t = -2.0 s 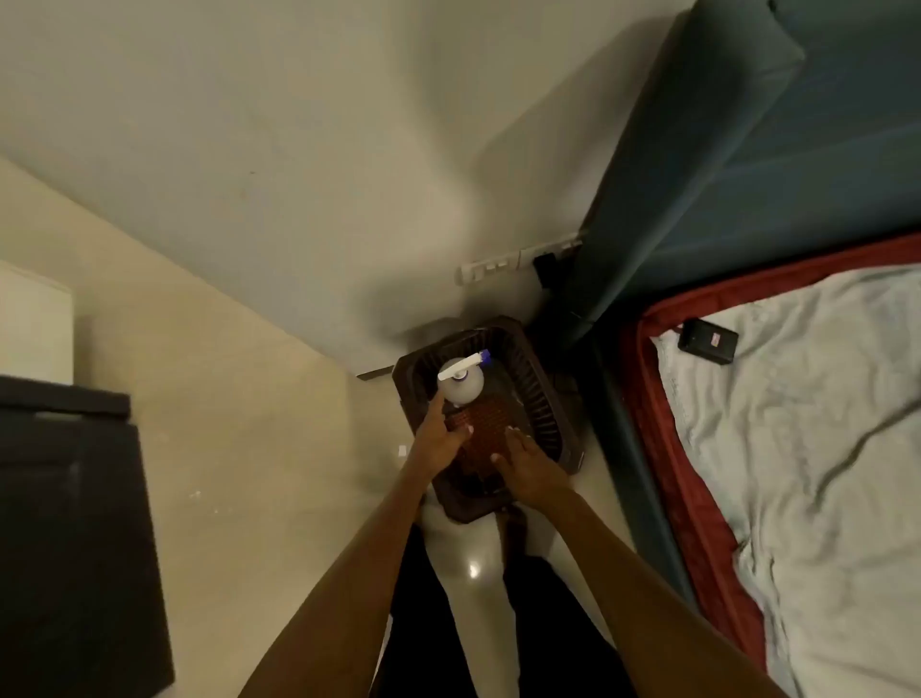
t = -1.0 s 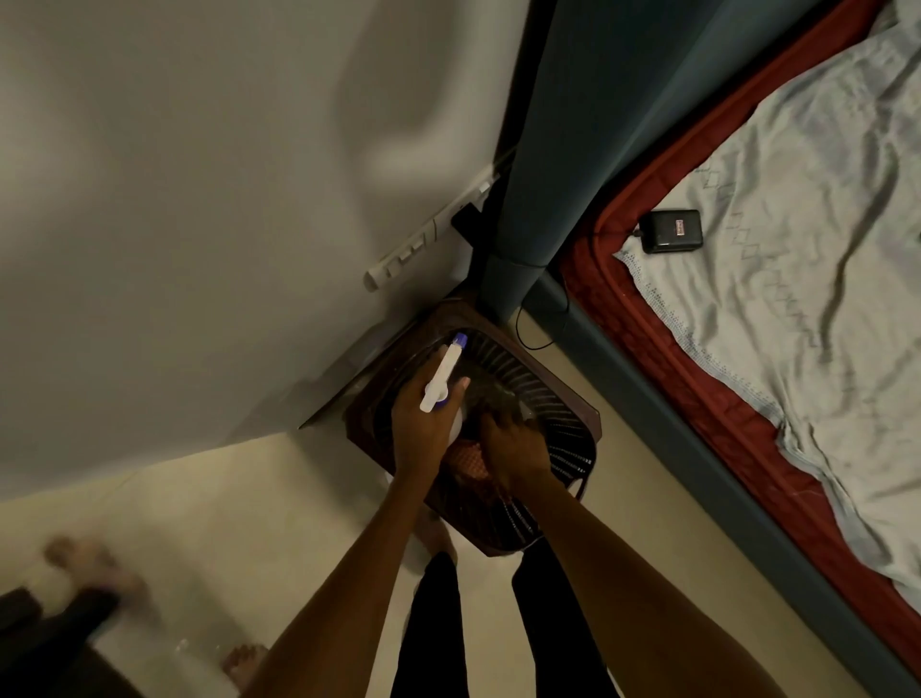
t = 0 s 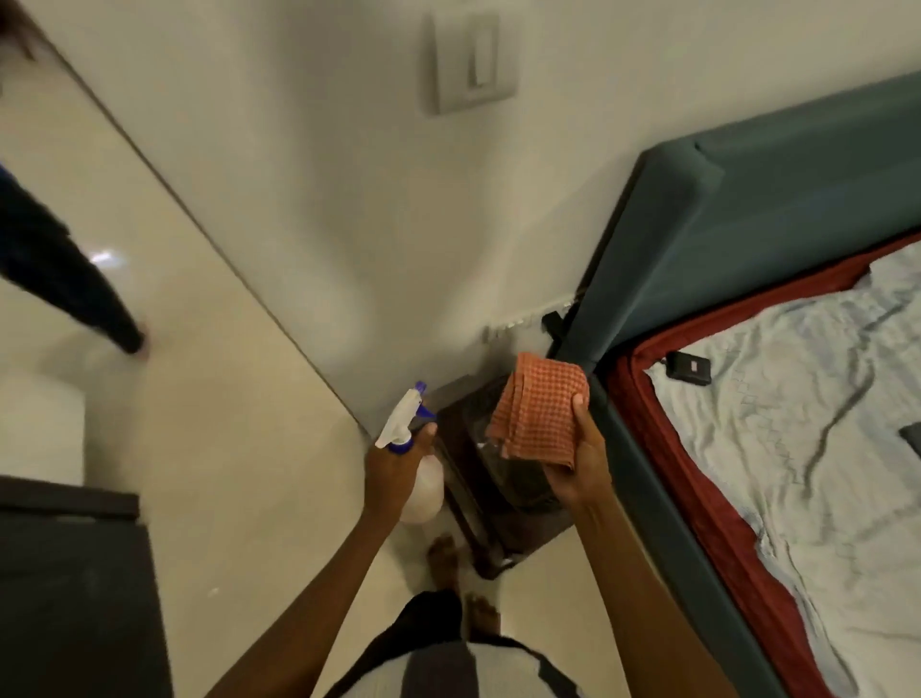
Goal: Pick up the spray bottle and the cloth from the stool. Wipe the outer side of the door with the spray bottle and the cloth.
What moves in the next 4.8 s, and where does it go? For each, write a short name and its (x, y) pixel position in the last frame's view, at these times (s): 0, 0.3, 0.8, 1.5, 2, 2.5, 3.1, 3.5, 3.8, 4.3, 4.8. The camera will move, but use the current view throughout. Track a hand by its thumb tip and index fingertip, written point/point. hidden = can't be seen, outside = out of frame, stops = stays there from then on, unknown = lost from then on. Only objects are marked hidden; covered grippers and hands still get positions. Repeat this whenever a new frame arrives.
white spray bottle with blue trigger: (416, 463) (296, 571) outside hidden hidden hidden hidden hidden hidden hidden hidden
orange checkered cloth: (540, 409) (423, 462) outside hidden hidden hidden hidden hidden hidden hidden hidden
left hand: (433, 434)/(417, 418) (271, 525)/(253, 506) outside unknown
right hand: (570, 397)/(556, 402) (423, 460)/(411, 450) outside unknown

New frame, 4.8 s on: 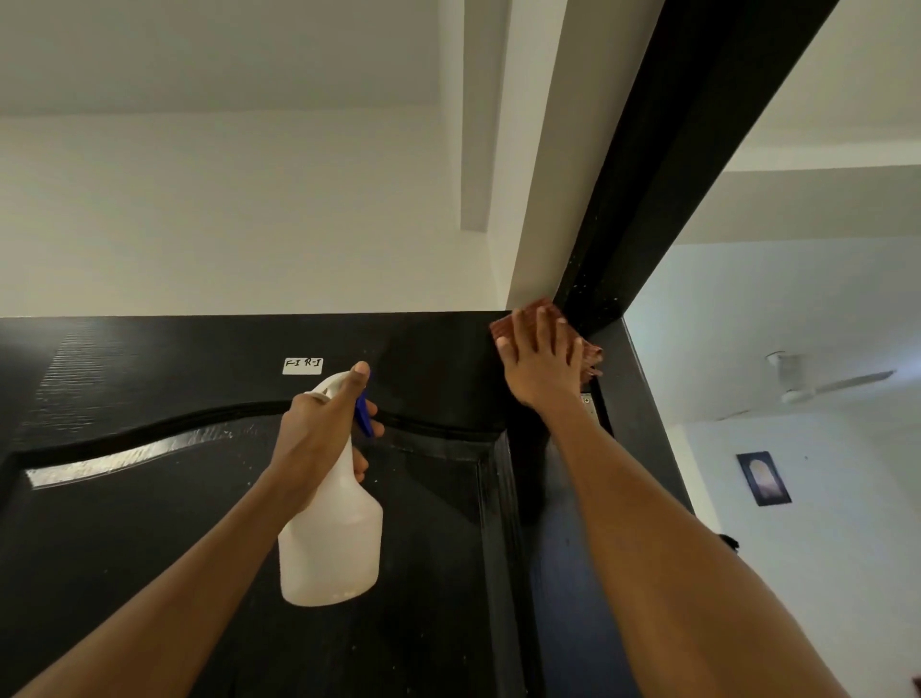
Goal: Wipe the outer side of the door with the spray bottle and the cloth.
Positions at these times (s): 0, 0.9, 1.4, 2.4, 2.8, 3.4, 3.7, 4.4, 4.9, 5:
white spray bottle with blue trigger: (332, 508) (253, 494) (134, 490) outside outside outside outside outside outside outside
orange checkered cloth: (547, 345) (451, 416) (372, 429) (314, 365) (242, 404) (19, 462) (5, 416) outside (175, 393) (166, 406)
left hand: (362, 366)/(371, 405) (257, 350)/(283, 406) (172, 341)/(199, 396) (14, 367)/(73, 409) outside outside outside outside outside outside
right hand: (503, 342)/(523, 309) (390, 444)/(409, 394) (308, 439)/(348, 401) (254, 354)/(292, 320) (183, 409)/(229, 371) outside outside outside (109, 393)/(162, 355) (101, 403)/(161, 366)

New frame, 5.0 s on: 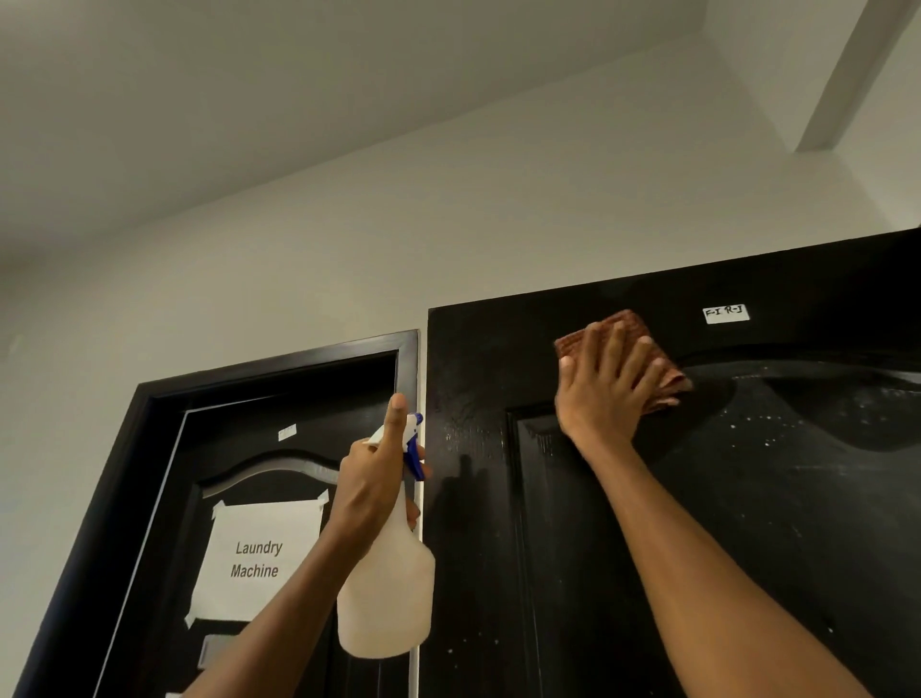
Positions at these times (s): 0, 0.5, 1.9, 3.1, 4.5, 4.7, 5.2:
white spray bottle with blue trigger: (387, 556) (449, 565) (702, 582) (557, 613) (397, 648) (412, 613) (435, 564)
orange checkered cloth: (622, 361) (522, 429) (891, 392) (585, 436) (600, 461) (608, 460) (584, 479)
left hand: (401, 406)/(421, 455) (453, 411)/(471, 460) (688, 413)/(694, 465) (537, 437)/(547, 488) (409, 475)/(433, 524) (420, 446)/(445, 505) (430, 413)/(457, 471)
right hand: (567, 363)/(602, 327) (503, 456)/(488, 410) (855, 405)/(856, 372) (548, 467)/(532, 425) (556, 483)/(577, 433) (557, 484)/(587, 437) (533, 509)/(560, 456)

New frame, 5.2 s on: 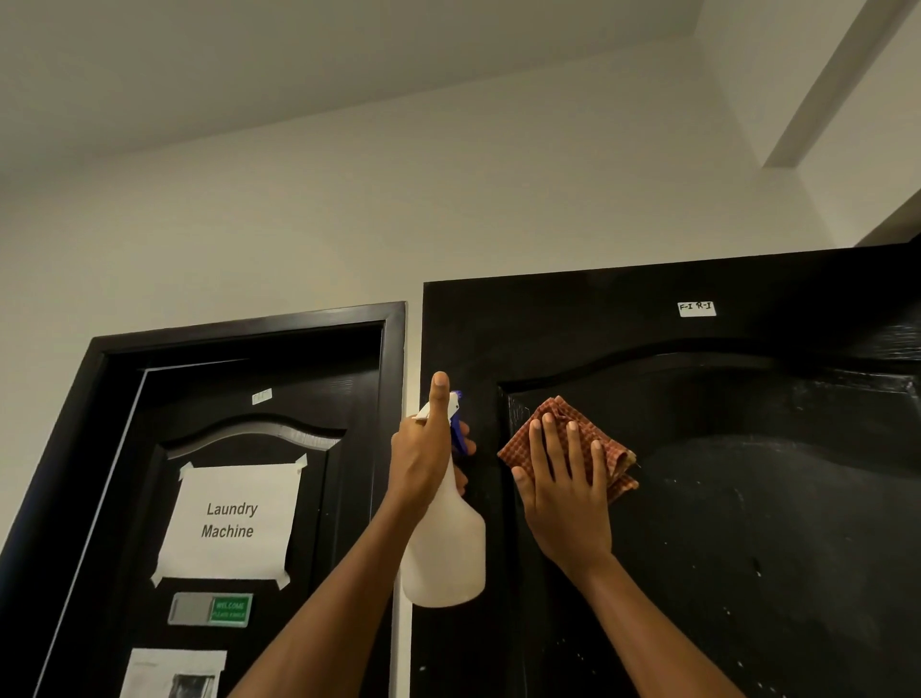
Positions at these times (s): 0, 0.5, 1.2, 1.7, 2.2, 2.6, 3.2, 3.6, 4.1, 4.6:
white spray bottle with blue trigger: (443, 518) (437, 529) (416, 543) (358, 623) outside outside outside outside outside outside
orange checkered cloth: (567, 449) (564, 450) (537, 437) (476, 441) (579, 558) (578, 618) (571, 652) outside outside (465, 622)
left hand: (443, 382)/(462, 437) (425, 390)/(454, 448) (408, 399)/(442, 445) (359, 472)/(390, 518) (397, 612)/(415, 671) (390, 668)/outside (391, 692)/outside outside outside outside
right hand: (520, 474)/(546, 428) (517, 474)/(541, 428) (492, 465)/(510, 420) (439, 490)/(432, 443) (534, 589)/(550, 531) (534, 655)/(546, 591) outside/(534, 629) outside outside (424, 685)/(418, 609)

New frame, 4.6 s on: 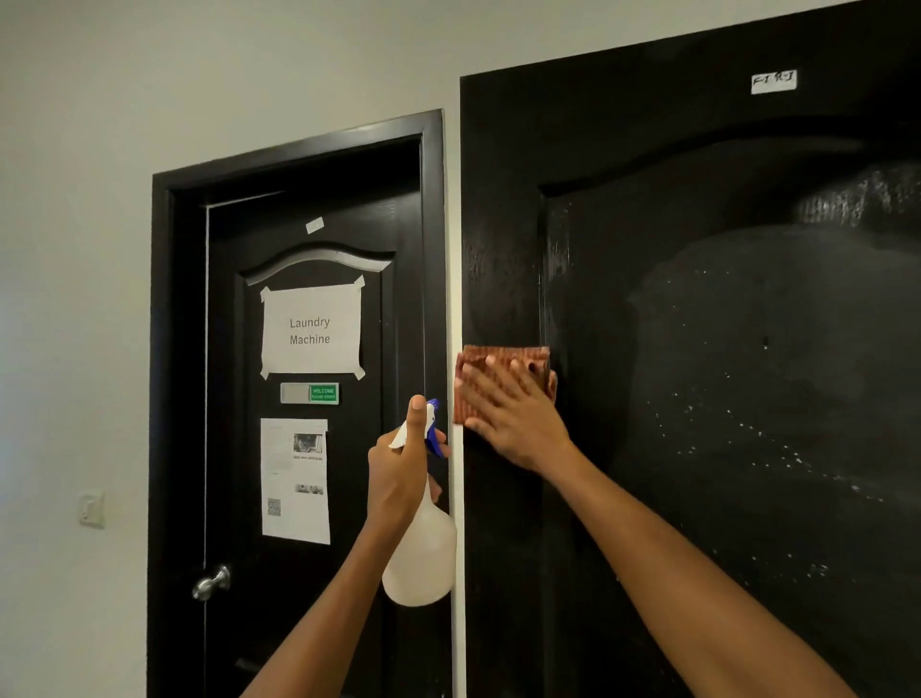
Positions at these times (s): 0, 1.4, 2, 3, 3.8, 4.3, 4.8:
white spray bottle with blue trigger: (422, 522) (460, 479) (485, 421) (582, 418) (852, 415) outside outside
orange checkered cloth: (504, 383) (583, 384) (585, 235) (889, 273) outside outside outside
left hand: (418, 407)/(442, 443) (458, 363)/(490, 402) (494, 301)/(516, 344) (587, 299)/(606, 349) (864, 269)/(864, 328) outside outside
right hand: (473, 420)/(467, 373) (547, 423)/(554, 375) (555, 256)/(551, 217) (829, 243)/(888, 223) outside outside outside

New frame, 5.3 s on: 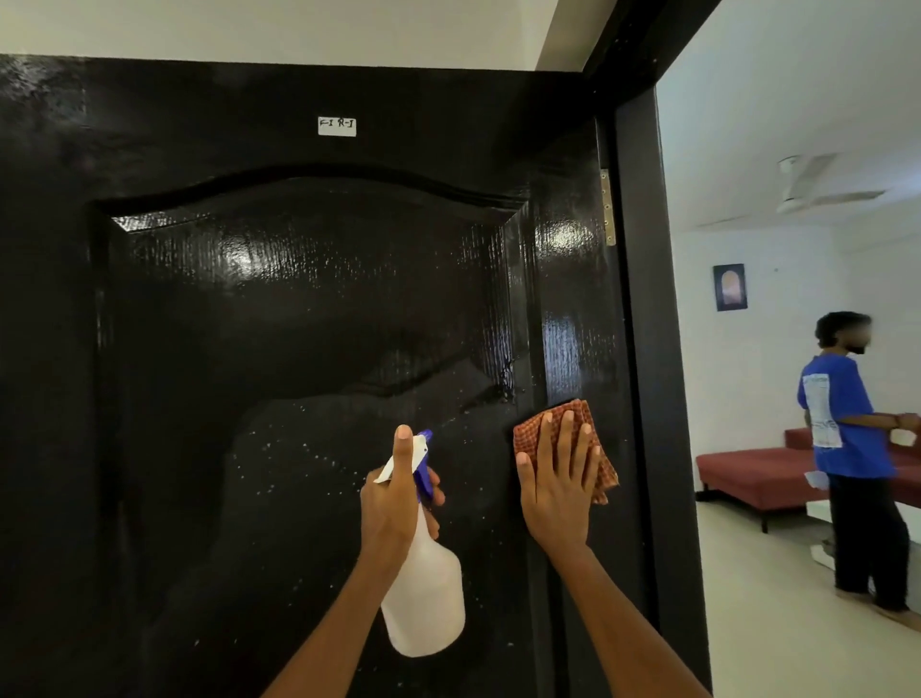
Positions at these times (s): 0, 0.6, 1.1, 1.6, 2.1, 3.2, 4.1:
white spray bottle with blue trigger: (420, 560) (274, 642) (226, 646) (251, 617) (316, 630) (425, 430) (455, 611)
orange checkered cloth: (566, 450) (503, 471) (344, 468) (470, 346) (487, 452) (552, 245) (615, 657)
left hand: (404, 437)/(437, 482) (256, 494)/(301, 549) (202, 496)/(261, 528) (234, 473)/(287, 504) (297, 487)/(347, 519) (420, 306)/(455, 354) (444, 481)/(478, 519)
right hand: (525, 458)/(553, 420) (452, 477)/(485, 436) (326, 516)/(297, 475) (409, 351)/(435, 312) (454, 492)/(449, 444) (512, 249)/(526, 209) (590, 595)/(652, 622)

